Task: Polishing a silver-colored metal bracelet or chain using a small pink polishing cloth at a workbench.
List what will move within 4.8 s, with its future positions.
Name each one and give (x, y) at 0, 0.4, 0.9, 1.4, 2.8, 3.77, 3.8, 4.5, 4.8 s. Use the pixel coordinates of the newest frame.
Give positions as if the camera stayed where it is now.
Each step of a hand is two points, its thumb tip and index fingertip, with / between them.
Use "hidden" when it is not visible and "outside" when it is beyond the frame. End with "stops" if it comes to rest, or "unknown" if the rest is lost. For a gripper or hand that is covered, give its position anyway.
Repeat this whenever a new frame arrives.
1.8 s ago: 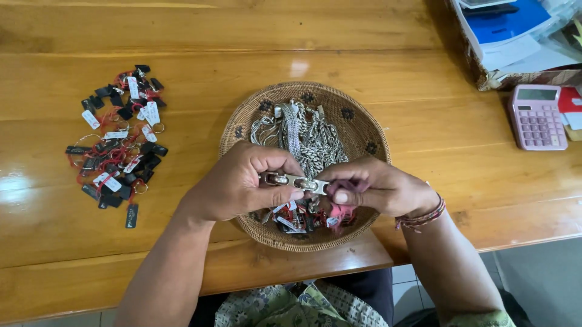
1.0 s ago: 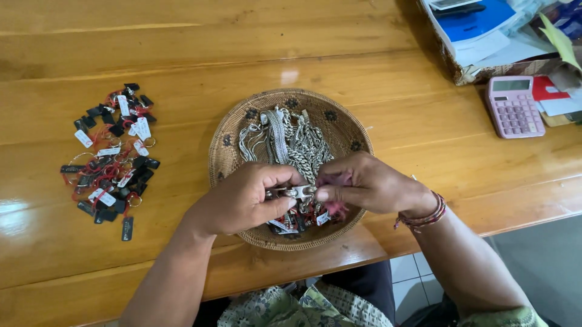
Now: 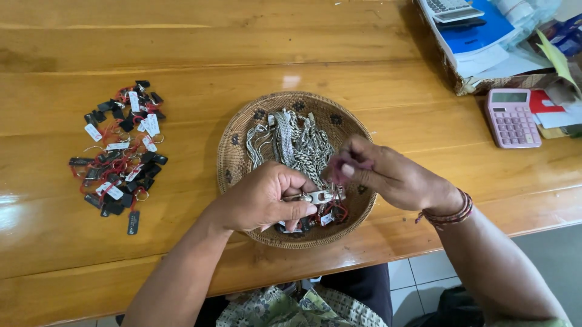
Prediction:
silver link bracelet: (315, 197) (295, 193) (295, 206) (299, 209) (300, 214) (304, 206) (305, 207) (296, 207) (305, 213)
pink polishing cloth: (344, 167) (319, 187) (319, 212) (331, 209) (325, 217) (336, 206) (336, 209) (323, 211) (329, 213)
left hand: (313, 211)/(321, 204) (308, 207)/(320, 206) (316, 224)/(318, 226) (305, 220)/(314, 218) (307, 222)/(313, 221) (302, 213)/(313, 209) (301, 213)/(312, 209) (316, 227)/(320, 205) (309, 226)/(321, 196)
right hand: (339, 172)/(337, 175) (317, 204)/(317, 178) (315, 211)/(320, 221) (325, 210)/(319, 223) (320, 216)/(317, 224) (322, 206)/(322, 224) (323, 208)/(324, 227) (310, 217)/(306, 226) (316, 209)/(316, 223)

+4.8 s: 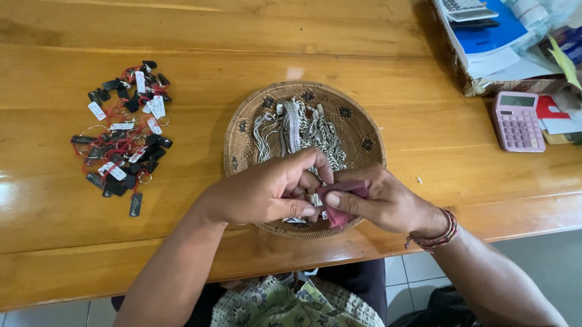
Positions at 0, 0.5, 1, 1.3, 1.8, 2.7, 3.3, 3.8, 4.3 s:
silver link bracelet: (316, 201) (318, 197) (321, 196) (326, 194) (338, 179) (293, 182) (310, 175) (317, 227) (318, 174)
pink polishing cloth: (339, 202) (337, 206) (343, 201) (352, 195) (347, 134) (306, 223) (311, 210) (315, 184) (311, 207)
left hand: (319, 213)/(333, 184) (316, 211)/(331, 178) (312, 200)/(322, 166) (316, 193)/(323, 171) (333, 206)/(341, 198) (265, 161)/(318, 149) (239, 176)/(333, 141) (279, 166)/(346, 151) (256, 172)/(342, 149)
right hand: (327, 198)/(326, 211) (318, 206)/(321, 217) (328, 195)/(323, 211) (329, 190)/(332, 204) (325, 122)/(315, 138) (299, 226)/(304, 220) (304, 192)/(320, 196) (319, 208)/(315, 201) (317, 234)/(310, 224)

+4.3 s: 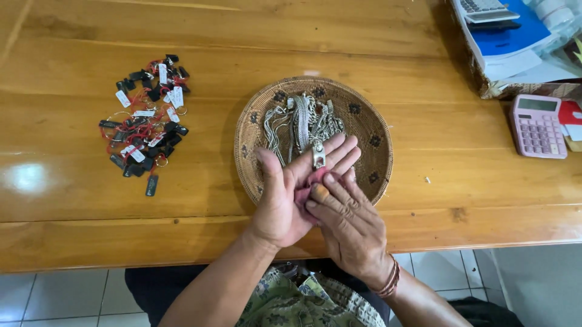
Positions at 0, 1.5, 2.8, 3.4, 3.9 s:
silver link bracelet: (318, 158) (324, 162) (321, 160) (324, 177) (328, 174)
pink polishing cloth: (311, 191) (319, 200) (326, 205) (320, 210) (324, 202)
left hand: (259, 152)/(344, 137) (321, 152)/(349, 135) (330, 157)/(357, 161) (324, 152)/(363, 168) (326, 154)/(362, 154)
right hand: (316, 217)/(309, 207) (322, 186)/(312, 197) (338, 190)/(325, 206) (327, 197)/(314, 186) (341, 186)/(329, 198)

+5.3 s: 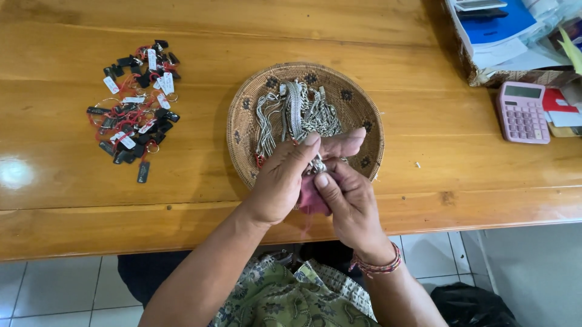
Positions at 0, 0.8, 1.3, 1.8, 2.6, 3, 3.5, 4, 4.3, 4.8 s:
silver link bracelet: (316, 165) (315, 171) hidden hidden (321, 157) (320, 172) (310, 181) (314, 176) (315, 178) (315, 152)
pink polishing cloth: (314, 194) (317, 197) (316, 194) (323, 186) (348, 123) (315, 150) (311, 145) (316, 143) (317, 144) (300, 171)
left hand: (319, 136)/(361, 145) (321, 145)/(362, 142) (320, 152)/(356, 136) (288, 167)/(331, 145) (322, 176)/(335, 160) (330, 180)/(343, 183) (306, 160)/(325, 169) (301, 154)/(332, 180) (304, 150)/(337, 178) (283, 133)/(324, 158)
right hand: (316, 175)/(304, 186) (316, 175)/(307, 191) (320, 165)/(307, 187) (347, 152)/(324, 178) (362, 102)/(345, 102) (325, 147)/(325, 140) (310, 159)/(311, 149) (326, 146)/(322, 138) (327, 147)/(324, 139) (309, 178)/(307, 176)

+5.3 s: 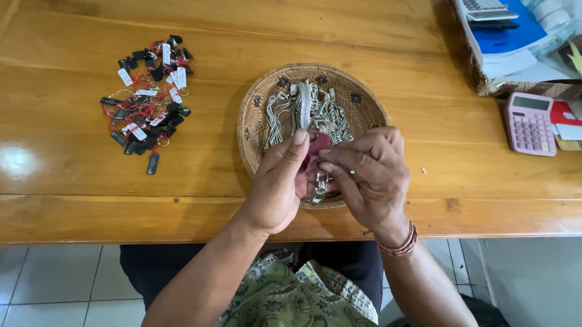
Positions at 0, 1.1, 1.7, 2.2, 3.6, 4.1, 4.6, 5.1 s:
silver link bracelet: (321, 183) (328, 188) (318, 147) (318, 159) (318, 151) (307, 161) (309, 156) (299, 159)
pink polishing cloth: (316, 157) (324, 156) (315, 191) (318, 198) (315, 190) (314, 200) (319, 196) (314, 198)
left hand: (302, 133)/(334, 149) (314, 139)/(339, 128) (319, 149)/(323, 109) (312, 143)/(330, 122) (315, 162)/(344, 136) (302, 165)/(326, 147) (306, 165)/(335, 143) (291, 146)/(323, 122)
right hand: (327, 162)/(321, 153) (328, 176)/(335, 166) (323, 204)/(327, 195) (314, 209)/(323, 203) (320, 193)/(328, 184) (318, 208)/(321, 204) (315, 190)/(320, 189) (316, 207)/(324, 201)

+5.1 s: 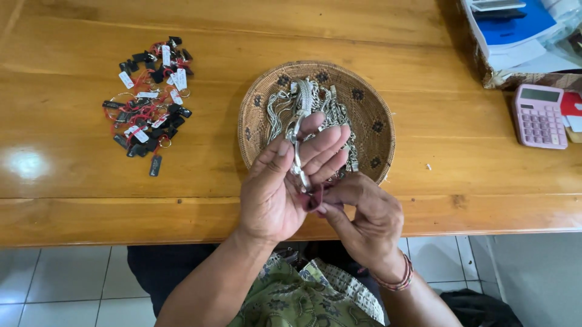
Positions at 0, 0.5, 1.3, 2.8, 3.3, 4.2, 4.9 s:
silver link bracelet: (298, 160) (297, 161) (297, 162) (319, 169) (326, 167) (316, 176) (317, 173)
pink polishing cloth: (315, 199) (314, 213) (319, 209) (324, 203) (329, 192) (321, 207) (322, 206)
left hand: (290, 147)/(322, 121) (293, 148)/(320, 119) (290, 147)/(314, 118) (322, 189)/(345, 155) (319, 176)/(361, 160) (306, 184)/(347, 153) (303, 170)/(349, 143)
right hand: (317, 208)/(324, 202) (314, 223)/(317, 216) (317, 217)/(321, 210) (330, 207)/(335, 201) (334, 194)/(339, 186) (323, 214)/(325, 209) (322, 205)/(327, 195)

